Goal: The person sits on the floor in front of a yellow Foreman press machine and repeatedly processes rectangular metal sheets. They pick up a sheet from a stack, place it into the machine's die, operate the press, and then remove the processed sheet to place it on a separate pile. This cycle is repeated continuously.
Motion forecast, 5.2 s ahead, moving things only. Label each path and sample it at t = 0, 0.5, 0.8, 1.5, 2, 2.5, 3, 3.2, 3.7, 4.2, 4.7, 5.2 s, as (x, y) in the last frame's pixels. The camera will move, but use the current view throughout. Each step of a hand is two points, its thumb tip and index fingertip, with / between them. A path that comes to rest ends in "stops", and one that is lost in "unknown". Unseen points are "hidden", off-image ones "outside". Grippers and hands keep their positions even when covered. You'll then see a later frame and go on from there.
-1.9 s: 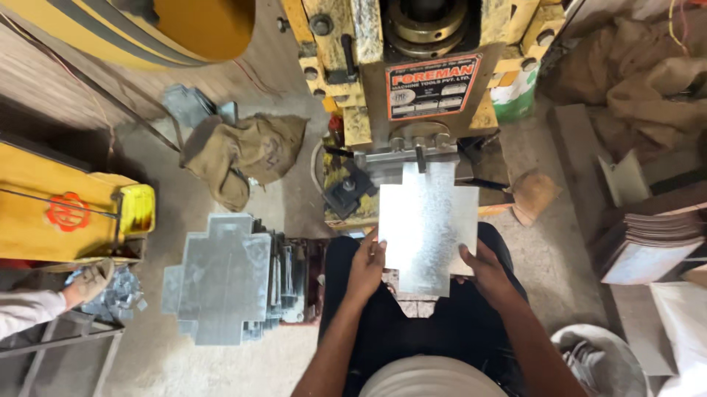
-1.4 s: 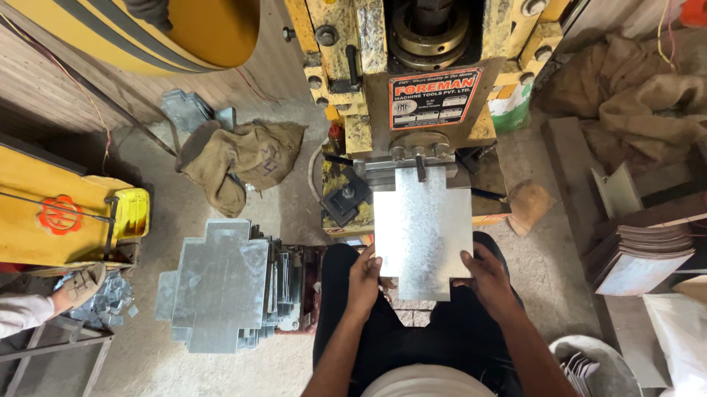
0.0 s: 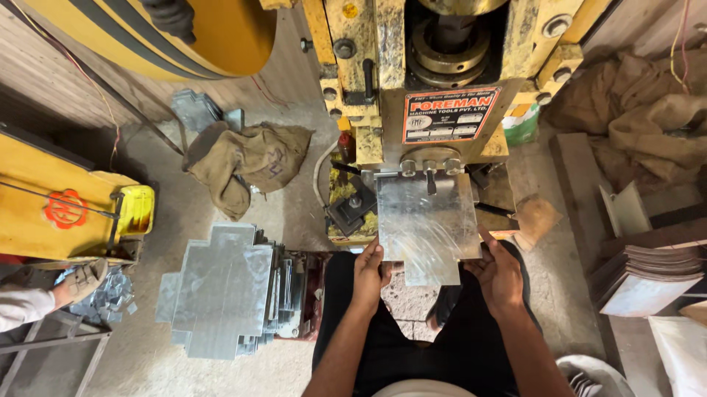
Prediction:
notched galvanized metal sheet: (428, 218) (429, 229) (455, 215) (438, 229) (428, 216) (429, 216) (433, 201) (459, 206) (425, 205) (421, 202) (434, 189) (434, 225)
left hand: (380, 247)/(387, 233) (356, 244)/(384, 241) (372, 243)/(412, 235) (393, 251)/(401, 246) (382, 247)/(385, 239) (376, 242)/(384, 239) (369, 230)/(412, 247) (395, 239)/(420, 233) (394, 232)/(388, 213) (400, 264)/(411, 255) (437, 201)/(444, 217) (361, 229)/(397, 228)
right hand: (494, 243)/(478, 228) (499, 212)/(464, 216) (467, 244)/(468, 224) (486, 248)/(480, 235) (489, 243)/(478, 225) (504, 234)/(478, 222) (492, 196)/(483, 194) (487, 226)/(483, 220) (437, 237)/(436, 234) (433, 237)/(429, 238) (476, 242)/(452, 247) (491, 224)/(490, 199)

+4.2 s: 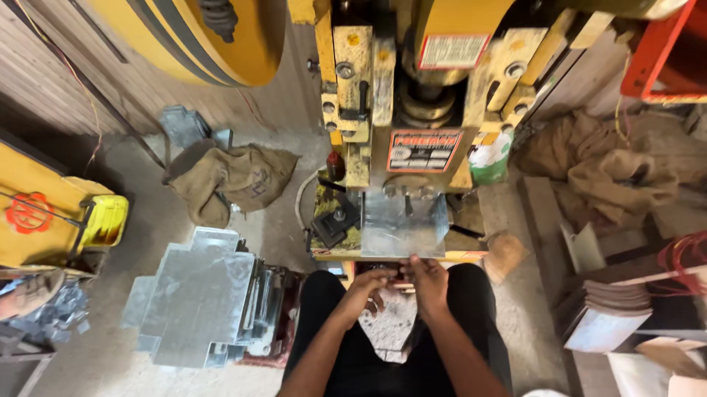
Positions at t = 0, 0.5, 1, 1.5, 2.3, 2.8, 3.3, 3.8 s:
notched galvanized metal sheet: (403, 225) (416, 212) (415, 244) (408, 219) (406, 210) (412, 224) (374, 295) outside
left hand: (383, 282)/(392, 275) (418, 224)/(424, 239) (348, 244)/(381, 246) (381, 251)/(363, 230) (373, 237)/(359, 217) (381, 246)/(364, 216) (347, 311)/(344, 307) outside
right hand: (414, 258)/(410, 260) (453, 265)/(431, 269) (466, 244)/(465, 223) (427, 250)/(453, 240) (435, 236)/(450, 224) (450, 229)/(455, 214) (397, 295)/(408, 271) (298, 353)/(292, 354)

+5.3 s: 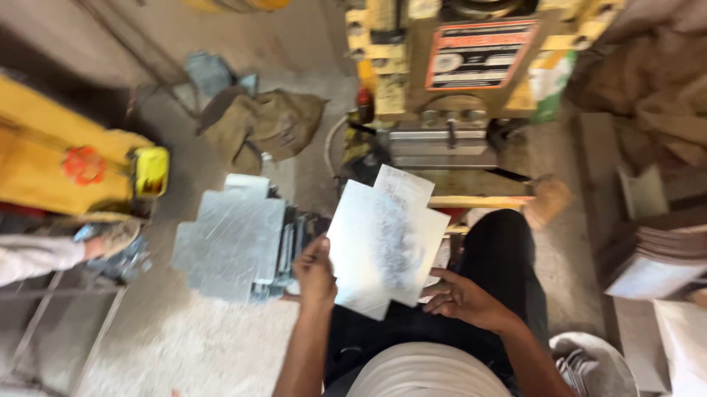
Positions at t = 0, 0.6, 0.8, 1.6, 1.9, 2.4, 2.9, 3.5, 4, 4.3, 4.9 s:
notched galvanized metal sheet: (387, 243) (457, 188) (460, 181) (458, 161) (481, 167) (468, 187) (455, 171) (466, 161) (468, 165) (456, 169) (456, 167)
left hand: (329, 240)/(331, 233) (408, 212)/(413, 213) (413, 205)/(418, 202) (388, 184)/(421, 185) (402, 199)/(429, 191) (428, 202)/(430, 195) (412, 196)/(412, 182) (388, 179)/(419, 178) (431, 196)/(428, 187) (417, 202)/(417, 194) (434, 222)/(442, 220)
right hand: (438, 307)/(429, 272) (502, 219)/(513, 197) (506, 205)/(511, 185) (532, 159)/(512, 159) (489, 207)/(484, 195) (522, 216)/(522, 204) (506, 194)/(506, 178) (532, 162)/(514, 160) (477, 203)/(470, 198) (464, 201)/(453, 205) (461, 203)/(455, 202)

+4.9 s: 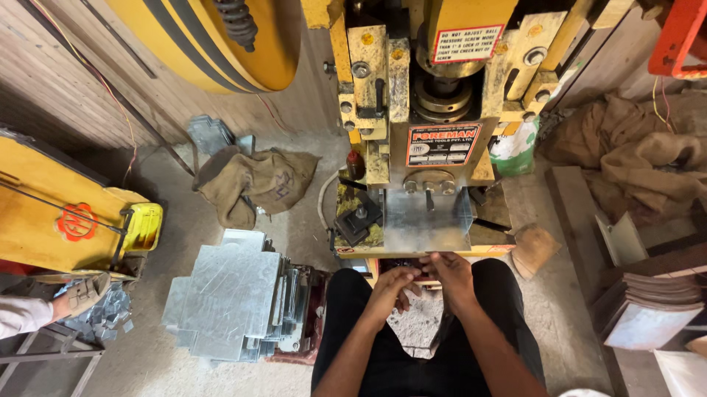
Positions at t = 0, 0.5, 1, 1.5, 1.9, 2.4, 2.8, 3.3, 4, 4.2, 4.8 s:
notched galvanized metal sheet: (426, 222) (431, 213) (428, 261) (429, 213) (430, 209) (433, 211) (427, 254) outside outside stops
notched galvanized metal sheet: (232, 293) (232, 293) (232, 293) (232, 293) (232, 293) (232, 293) (232, 293) (232, 293) (232, 293) (236, 287) (378, 266)
left hand: (409, 276)/(417, 273) (444, 223)/(454, 240) (381, 249)/(397, 260) (399, 242)/(388, 221) (398, 234)/(383, 212) (405, 227)/(381, 204) (381, 266)/(390, 271) outside/(204, 341) (280, 295)/(256, 280) (276, 298)/(265, 281) (321, 266)/(326, 258)
right hand: (434, 255)/(429, 255) (477, 256)/(453, 260) (465, 239)/(460, 229) (448, 240)/(468, 212) (451, 236)/(470, 211) (452, 223)/(470, 200) (467, 250)/(475, 237) (363, 333)/(350, 314) (386, 306)/(375, 306) (383, 308)/(373, 310) (437, 282)/(408, 282)

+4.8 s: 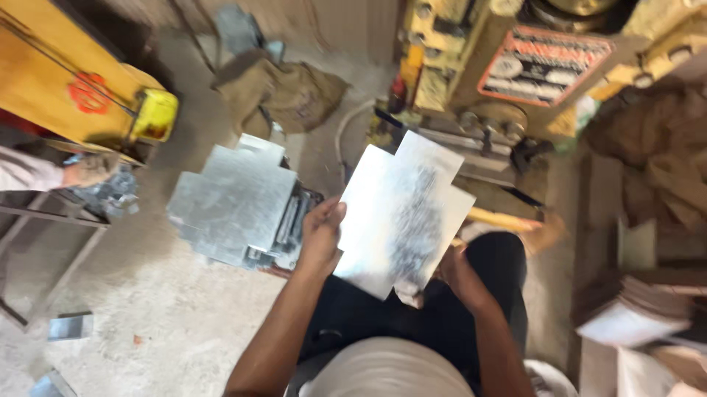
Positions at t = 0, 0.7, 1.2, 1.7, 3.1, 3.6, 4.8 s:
notched galvanized metal sheet: (403, 217) (461, 199) (466, 192) (469, 181) (456, 194) (474, 185) (457, 183)
left hand: (344, 206)/(350, 198) (408, 211)/(414, 213) (407, 193)/(421, 203) (403, 189)/(432, 200) (406, 213)/(416, 209) (389, 200)/(418, 205) (426, 229)/(428, 233)
right hand: (461, 244)/(428, 239) (501, 231)/(511, 214) (535, 212)/(507, 205) (514, 191)/(506, 189) (501, 228)/(504, 210) (545, 206)/(518, 200) (458, 217)/(451, 218)

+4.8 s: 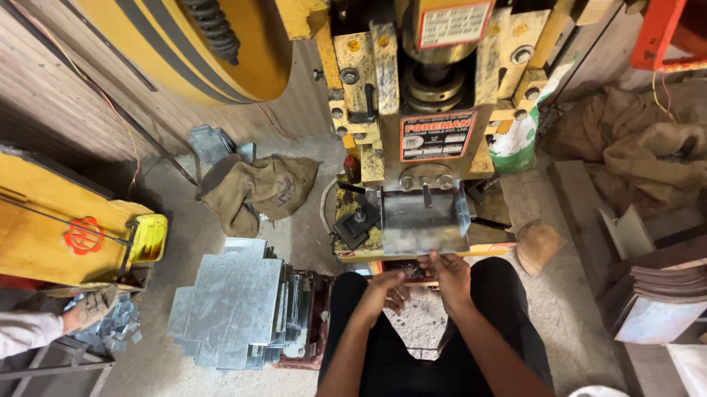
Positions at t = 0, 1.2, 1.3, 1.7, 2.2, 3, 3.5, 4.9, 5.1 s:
notched galvanized metal sheet: (424, 222) (441, 225) (432, 215) (428, 210) (427, 211) (429, 213) (412, 263) outside outside
notched galvanized metal sheet: (234, 301) (234, 301) (234, 301) (234, 301) (234, 301) (234, 301) (234, 301) (252, 303) (231, 301)
left hand: (404, 271)/(410, 274) (387, 249)/(395, 235) (414, 262)/(389, 233) (395, 234)/(383, 217) (393, 236)/(382, 218) (398, 230)/(385, 213) (388, 283)/(389, 287) (282, 324)/(275, 292) (239, 316)/(243, 293)
right hand: (432, 252)/(427, 255) (478, 232)/(487, 221) (460, 240)/(478, 218) (451, 231)/(469, 199) (454, 232)/(473, 210) (454, 227)/(463, 207) (449, 262)/(461, 250) (391, 297)/(378, 299) (402, 286)/(391, 289)

